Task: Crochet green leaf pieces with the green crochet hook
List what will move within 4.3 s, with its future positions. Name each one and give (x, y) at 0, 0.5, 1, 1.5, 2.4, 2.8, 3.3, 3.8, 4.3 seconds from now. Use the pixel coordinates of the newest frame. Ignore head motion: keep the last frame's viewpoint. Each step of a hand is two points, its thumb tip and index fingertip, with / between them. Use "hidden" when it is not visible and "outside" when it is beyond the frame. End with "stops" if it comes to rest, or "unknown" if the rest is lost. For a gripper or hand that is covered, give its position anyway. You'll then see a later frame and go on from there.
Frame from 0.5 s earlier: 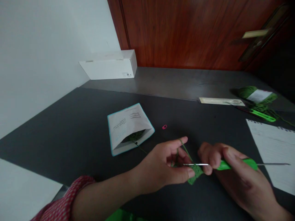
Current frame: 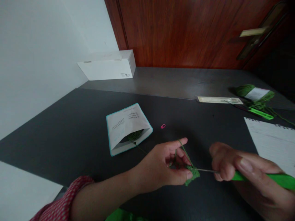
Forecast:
green-handled crochet hook: (260, 179) (254, 204) (201, 185) (246, 207) (225, 158) (248, 171) outside outside (257, 172)
green crocheted leaf piece: (192, 175) (187, 165) (186, 154) (187, 168) (186, 171) (187, 191) (185, 213) (184, 214) (192, 186)
left hand: (198, 179)/(192, 141) (192, 167)/(189, 146) (192, 159)/(183, 131) (192, 176)/(188, 140) (191, 171)/(195, 145) (191, 187)/(200, 161) (187, 214)/(210, 184) (189, 220)/(215, 191) (195, 182)/(197, 149)
right hand: (242, 162)/(225, 181) (229, 189)/(215, 192) (188, 181)/(188, 183) (229, 215)/(213, 207) (210, 143)/(213, 164) (230, 157)/(223, 185) outside outside (233, 155)/(230, 186)

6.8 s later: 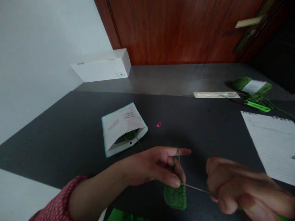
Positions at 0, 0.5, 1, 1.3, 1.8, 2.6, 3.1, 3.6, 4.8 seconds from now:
green-handled crochet hook: (254, 211) (247, 203) (243, 197) (239, 185) (240, 186) (241, 185) (241, 185) (242, 185) (214, 156)
green crocheted leaf piece: (176, 196) (174, 188) (174, 178) (173, 176) (174, 177) (175, 172) (174, 171) (175, 171) (178, 166)
left hand: (184, 191)/(192, 153) (182, 184)/(186, 143) (181, 174)/(179, 135) (179, 173)/(177, 133) (181, 173)/(179, 134) (183, 171)/(171, 127) (181, 171)/(167, 124) (182, 171)/(170, 125) (185, 169)/(167, 121)
right hand: (254, 219)/(229, 219) (236, 200)/(219, 207) (232, 191)/(215, 197) (232, 175)/(214, 191) (229, 173)/(212, 188) (226, 168)/(209, 184) (226, 166)/(212, 184) (226, 167)/(210, 184) (201, 142)/(200, 163)

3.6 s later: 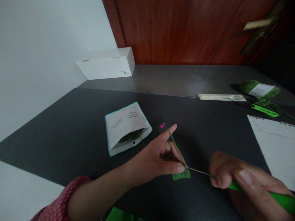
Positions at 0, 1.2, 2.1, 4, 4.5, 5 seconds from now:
green-handled crochet hook: (258, 193) (225, 161) (245, 204) (258, 207) (222, 161) (245, 174)
green crocheted leaf piece: (182, 173) (186, 169) (182, 163) (187, 177) (189, 188) (185, 203)
left hand: (191, 175)/(176, 126) (193, 172)/(173, 122) (193, 164)/(173, 122) (196, 183)/(182, 131) (191, 186)/(188, 140) (191, 199)/(188, 147)
right hand: (239, 173)/(222, 190) (211, 145)/(209, 167) (229, 188)/(214, 194) (243, 195)/(224, 204) (207, 145)/(214, 170) (224, 157)/(221, 191)

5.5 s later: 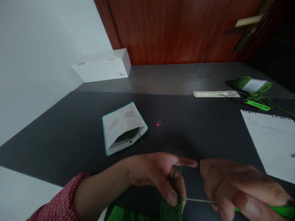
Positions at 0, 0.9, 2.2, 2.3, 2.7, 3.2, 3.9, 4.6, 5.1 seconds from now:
green-handled crochet hook: (263, 209) (224, 164) (208, 159) (208, 159) (226, 153) (217, 159) (212, 161) (209, 173) (207, 171)
green crocheted leaf piece: (172, 207) (175, 193) (179, 165) (180, 167) (194, 158) (186, 168) (189, 176) (173, 164) (173, 171)
left hand: (171, 220)/(202, 174) (181, 193)/(189, 147) (167, 138)/(167, 123) (160, 130)/(166, 123) (154, 126)/(163, 136) (160, 149)/(172, 127) (112, 117)/(124, 145) (180, 170)/(178, 133) (180, 180)/(175, 131)
right hand: (245, 205)/outside (207, 148)/(208, 183) (183, 162)/(198, 163) (184, 163)/(199, 163) (198, 156)/(216, 156) (191, 163)/(208, 164) (194, 171)/(208, 167) (181, 166)/(192, 172) (180, 167)/(190, 171)

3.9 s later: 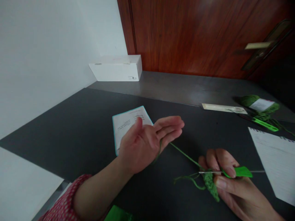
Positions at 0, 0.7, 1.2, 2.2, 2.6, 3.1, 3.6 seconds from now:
green-handled crochet hook: (235, 173) (232, 184) (229, 181) (237, 183) (242, 194) (226, 203) (228, 199)
green crocheted leaf piece: (211, 184) (191, 171) (191, 178) (191, 171) (190, 169) (188, 164) (188, 162)
left hand: (150, 119)/(169, 145) (202, 177)/(194, 142) (203, 187)/(191, 139) (193, 177)/(189, 141) (192, 175)/(190, 141) (188, 167)/(186, 139) (186, 165)/(184, 138)
right hand: (217, 179)/(229, 178) (199, 174)/(213, 181) (198, 175)/(210, 179) (238, 170)/(221, 181) (238, 180)/(221, 187) (219, 199)/(205, 197) (223, 196)/(206, 192)

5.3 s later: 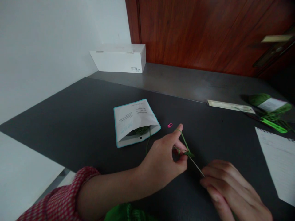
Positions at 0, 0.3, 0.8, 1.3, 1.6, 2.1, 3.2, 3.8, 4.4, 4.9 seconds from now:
green-handled crochet hook: hidden (227, 204) (232, 203) (244, 193) (241, 179) (232, 197) (234, 198) (225, 202) (235, 197) (235, 196)
left hand: (184, 157)/(185, 127) (187, 157)/(185, 129) (186, 156)/(183, 127) (188, 157)/(181, 126) (188, 156)/(180, 125) (187, 157)/(180, 125) (188, 156)/(181, 125) (186, 155)/(183, 125) (187, 154)/(181, 124) (186, 155)/(181, 123)

